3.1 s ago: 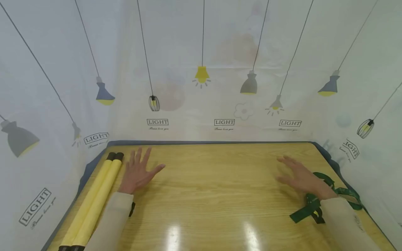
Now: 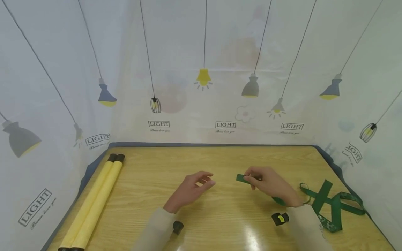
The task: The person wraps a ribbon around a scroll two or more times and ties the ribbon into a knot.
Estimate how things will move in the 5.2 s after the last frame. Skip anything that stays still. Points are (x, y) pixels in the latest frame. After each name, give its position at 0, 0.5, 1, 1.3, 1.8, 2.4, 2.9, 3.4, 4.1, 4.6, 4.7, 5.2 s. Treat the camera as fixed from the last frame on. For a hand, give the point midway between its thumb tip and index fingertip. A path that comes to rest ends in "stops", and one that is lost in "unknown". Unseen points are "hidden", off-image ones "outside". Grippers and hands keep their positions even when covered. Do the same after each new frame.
green ribbon: (322, 199) (315, 196) (311, 194) (310, 193) (305, 193) (300, 193) (251, 179) (251, 178) (248, 181) (244, 185) stops
left hand: (214, 176) (222, 176) (220, 177) (216, 177) (207, 172) (195, 167) (183, 164) (169, 165) (157, 171) (156, 180) stops
right hand: (243, 177) (225, 176) (222, 179) (224, 183) (230, 184) (243, 182) (254, 182) (267, 182) (274, 183) stops

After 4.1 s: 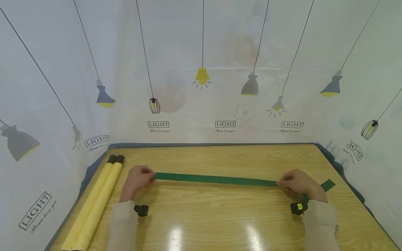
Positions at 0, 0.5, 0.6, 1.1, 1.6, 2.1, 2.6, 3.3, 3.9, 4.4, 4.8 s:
yellow scroll with dark end caps: (95, 202) (95, 202) (95, 202) (95, 202) (95, 202) (95, 202) (96, 201) (100, 198) (127, 196) (157, 194) (182, 194)
left hand: (157, 172) (156, 180) (157, 182) (155, 180) (144, 165) (126, 172) (113, 184) (115, 189) (139, 184) (166, 178) (189, 177)

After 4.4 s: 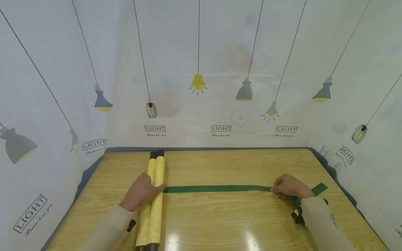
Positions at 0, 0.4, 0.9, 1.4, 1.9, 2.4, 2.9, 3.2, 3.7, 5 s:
yellow scroll with dark end caps: (152, 197) (177, 197) (202, 197) (212, 196) stops
left hand: (162, 181) (185, 180) (207, 178) (214, 176) (214, 176) (206, 177) (183, 179) (178, 184) unknown
right hand: (270, 188) (271, 188) (270, 188) (271, 188) (271, 188) (271, 188) (270, 188) (269, 188) (272, 187) (286, 189)

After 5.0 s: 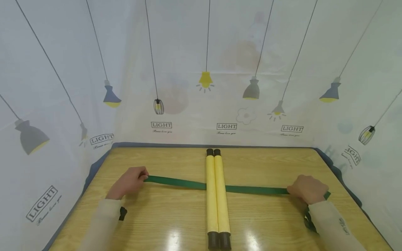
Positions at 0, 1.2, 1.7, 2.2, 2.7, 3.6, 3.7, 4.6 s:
green ribbon: (237, 189) (230, 192) stops
left hand: (151, 175) (108, 176) (99, 178) (97, 183) (102, 182) (172, 190) stops
right hand: (290, 188) (313, 192) (322, 192) (332, 190) (338, 182) (289, 190) (288, 191) (285, 192)

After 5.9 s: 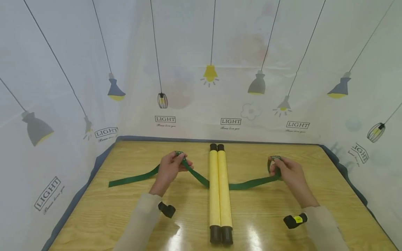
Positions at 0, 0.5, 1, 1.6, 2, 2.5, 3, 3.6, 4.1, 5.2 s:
green ribbon: (232, 187) (232, 186) (232, 184) (214, 170) (214, 171) (216, 169) (216, 170) (217, 172) (216, 167) (218, 172)
left hand: (187, 154) (198, 152) (209, 153) (219, 158) (220, 162) (217, 159) (218, 164) (217, 163) (206, 161) (178, 157)
right hand: (269, 157) (247, 158) (229, 162) (220, 167) (219, 167) (223, 165) (225, 163) (224, 175) (233, 167) (282, 165)

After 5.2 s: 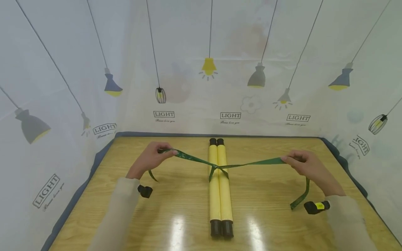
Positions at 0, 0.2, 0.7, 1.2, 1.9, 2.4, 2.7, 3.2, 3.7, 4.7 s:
green ribbon: (218, 167) (218, 170) (219, 175) stops
left hand: (178, 153) (175, 155) (169, 165) (166, 173) (144, 169) (156, 167) (183, 172) (201, 176) stops
right hand: (282, 160) (287, 163) (295, 172) (299, 177) (316, 167) (315, 166) (307, 170) (300, 176) (297, 177) (297, 173)

